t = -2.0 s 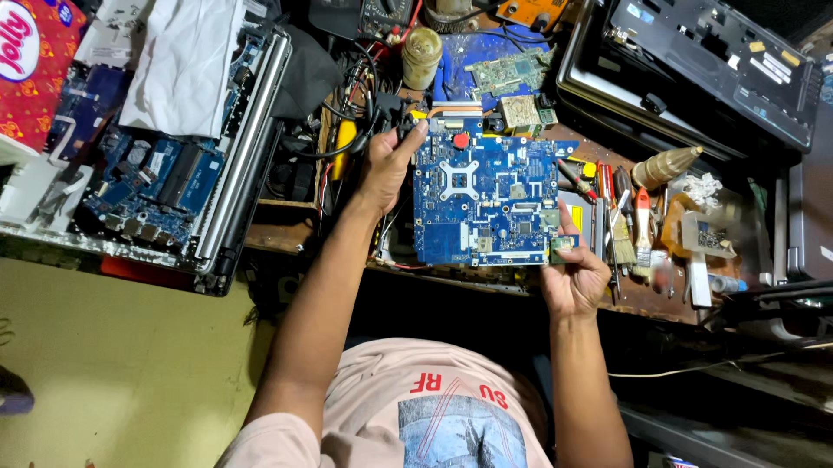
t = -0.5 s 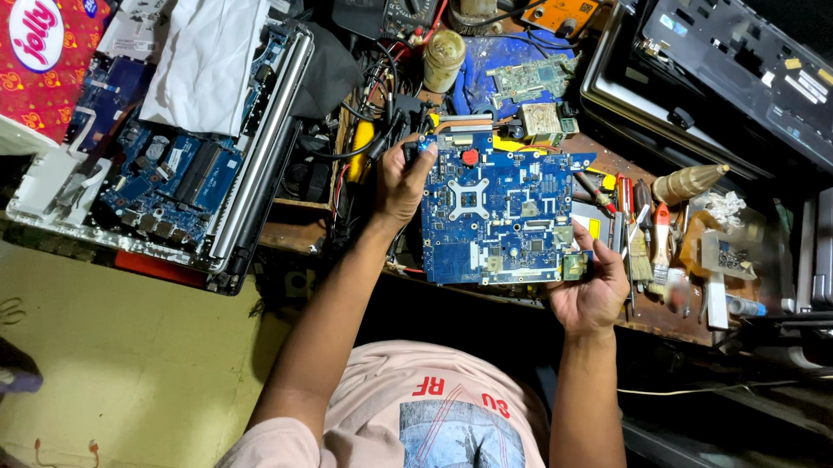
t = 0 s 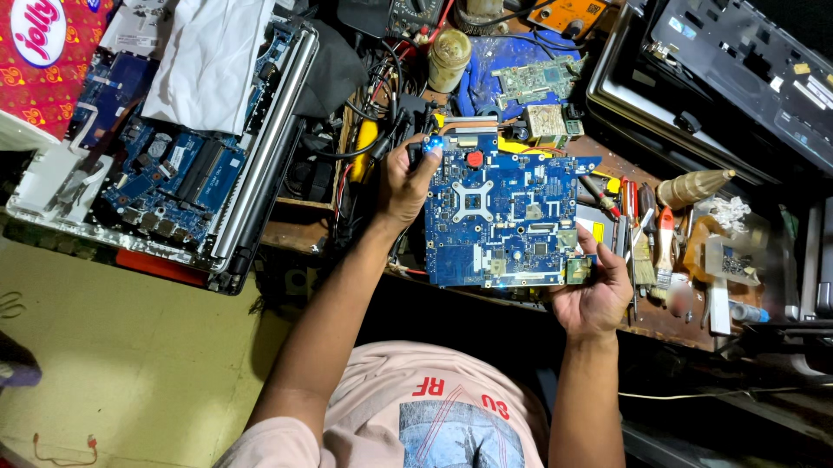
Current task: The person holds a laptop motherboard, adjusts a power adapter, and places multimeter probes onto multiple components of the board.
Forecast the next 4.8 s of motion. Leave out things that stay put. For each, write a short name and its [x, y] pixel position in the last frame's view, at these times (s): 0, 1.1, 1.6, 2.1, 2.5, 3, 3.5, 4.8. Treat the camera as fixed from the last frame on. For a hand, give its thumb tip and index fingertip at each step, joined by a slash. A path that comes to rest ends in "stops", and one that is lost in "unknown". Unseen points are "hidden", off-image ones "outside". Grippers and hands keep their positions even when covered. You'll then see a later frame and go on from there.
left hand: [442, 149]/[440, 166] [444, 145]/[441, 163] [427, 140]/[429, 173] [365, 128]/[433, 156] [374, 128]/[442, 144] [372, 129]/[438, 137] [380, 132]/[438, 131] [410, 145]/[441, 146]

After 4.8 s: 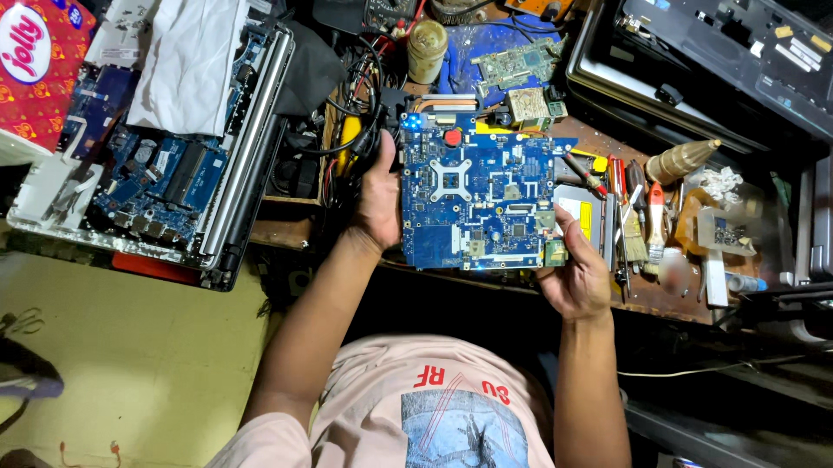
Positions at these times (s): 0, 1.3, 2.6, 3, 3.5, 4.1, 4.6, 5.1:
left hand: [386, 133]/[419, 133] [395, 148]/[408, 166] [417, 166]/[419, 160] [416, 165]/[419, 157] [415, 164]/[416, 155] [417, 162]/[420, 154] [418, 162]/[422, 161] [420, 164]/[423, 162]

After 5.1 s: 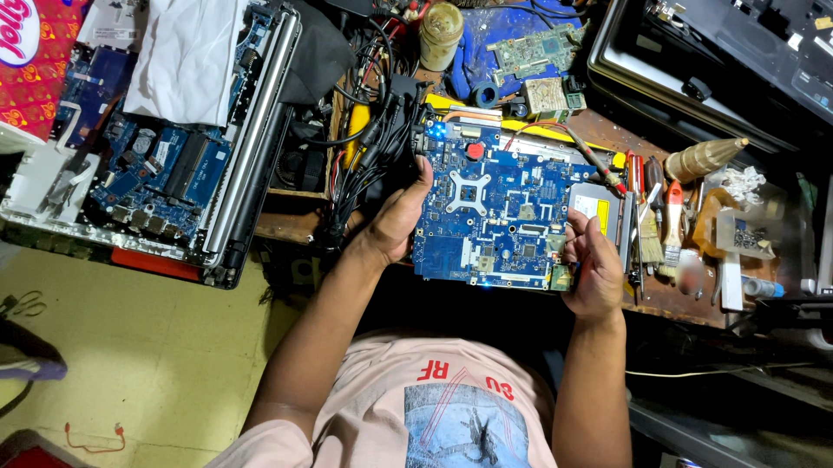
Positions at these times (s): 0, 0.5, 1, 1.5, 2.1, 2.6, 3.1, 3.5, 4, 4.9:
blue laptop motherboard: [495, 214] [494, 214] [494, 215] [493, 215] [492, 218] [493, 219] [492, 216] [499, 212] [511, 201] [507, 214]
left hand: [435, 162]/[438, 158] [433, 160]/[437, 157] [424, 155]/[434, 156] [424, 162]/[432, 160] [422, 159]/[430, 159] [431, 162]/[435, 163] [423, 149]/[430, 146] [433, 145]/[441, 138] [441, 152]/[446, 157] [437, 167]/[434, 164]
right hand: [596, 223]/[558, 211] [596, 224]/[557, 210] [597, 227]/[558, 212] [594, 221]/[561, 209] [590, 224]/[561, 209] [591, 225]/[560, 211] [598, 221]/[561, 207] [601, 226]/[573, 204] [601, 201]/[625, 157] [418, 267]/[461, 182]

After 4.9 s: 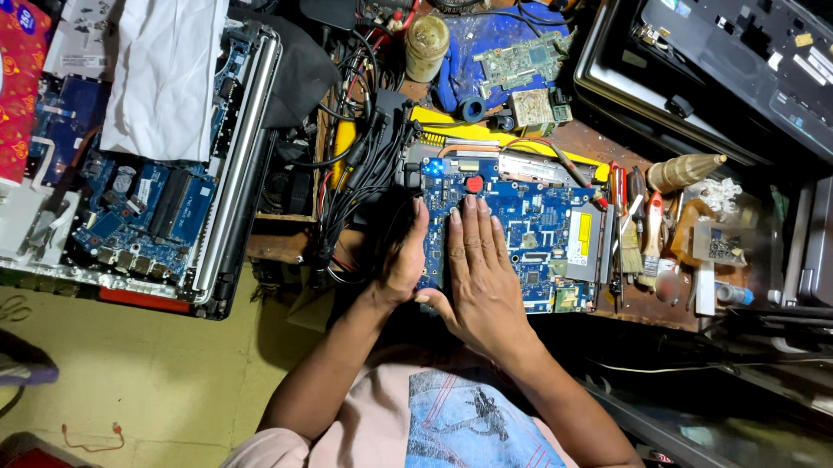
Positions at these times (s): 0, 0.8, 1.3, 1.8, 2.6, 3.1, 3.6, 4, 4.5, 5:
left hand: [428, 199]/[425, 188] [424, 205]/[429, 198] [427, 205]/[428, 200] [450, 225]/[446, 239] [486, 223]/[467, 236] [469, 228]/[454, 241] [486, 224]/[461, 218] [494, 220]/[459, 217] [484, 224]/[462, 223] [477, 224]/[450, 222]
right hand: [411, 297]/[452, 214] [411, 293]/[449, 216] [565, 234]/[594, 191] [563, 253]/[553, 249] [562, 252]/[549, 250] [637, 245]/[566, 235] [630, 248]/[566, 235] [629, 239]/[567, 225] [612, 253]/[564, 242] [584, 251]/[569, 240]

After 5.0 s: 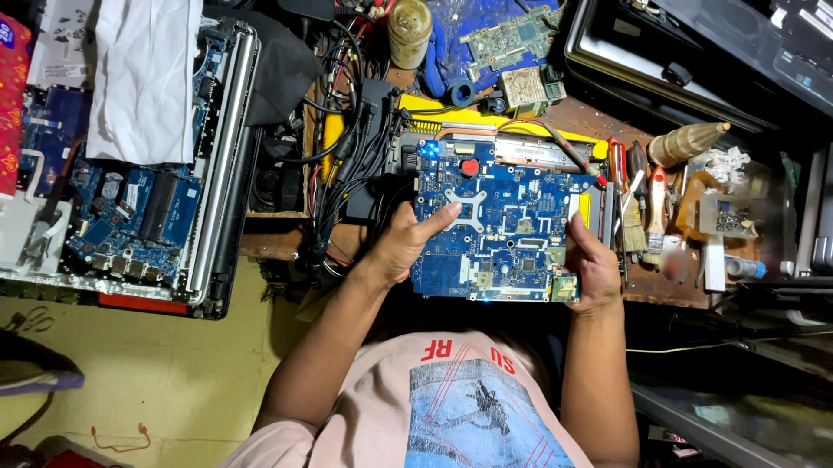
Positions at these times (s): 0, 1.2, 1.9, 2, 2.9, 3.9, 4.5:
left hand: [466, 208]/[442, 209] [461, 209]/[431, 206] [454, 213]/[433, 205] [463, 210]/[443, 207] [485, 206]/[454, 202] [478, 204]/[459, 205] [458, 196]/[446, 222]
right hand: [584, 231]/[570, 221] [580, 228]/[578, 244] [588, 215]/[570, 205] [584, 217]/[563, 209] [578, 213]/[542, 201] [575, 222]/[558, 222] [581, 217]/[566, 222]

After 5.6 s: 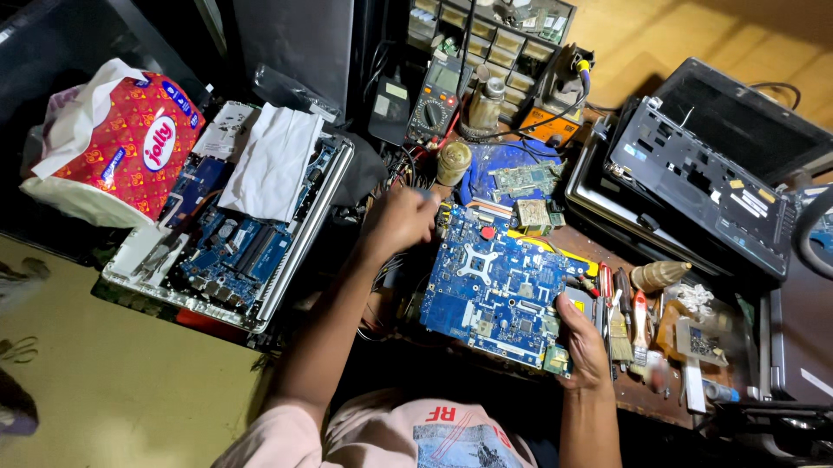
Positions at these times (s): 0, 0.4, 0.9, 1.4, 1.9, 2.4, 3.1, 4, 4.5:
blue laptop motherboard: [498, 291] [497, 294] [493, 293] [487, 277] [483, 272] [485, 272] [485, 276] [509, 294] [502, 267]
left hand: [441, 196]/[432, 230] [430, 128]/[427, 134] [417, 117]/[415, 100] [433, 122]/[430, 108] [422, 107]/[437, 112] [414, 111]/[436, 108] [433, 114]/[435, 118] [417, 219]/[420, 216] [433, 249]/[440, 255]
right hand: [563, 304]/[557, 291] [563, 302]/[540, 292] [565, 303]/[560, 292] [553, 281]/[545, 270] [548, 274]/[543, 266] [553, 275]/[544, 269] [556, 277]/[547, 271] [582, 301]/[562, 298] [578, 275]/[565, 272]

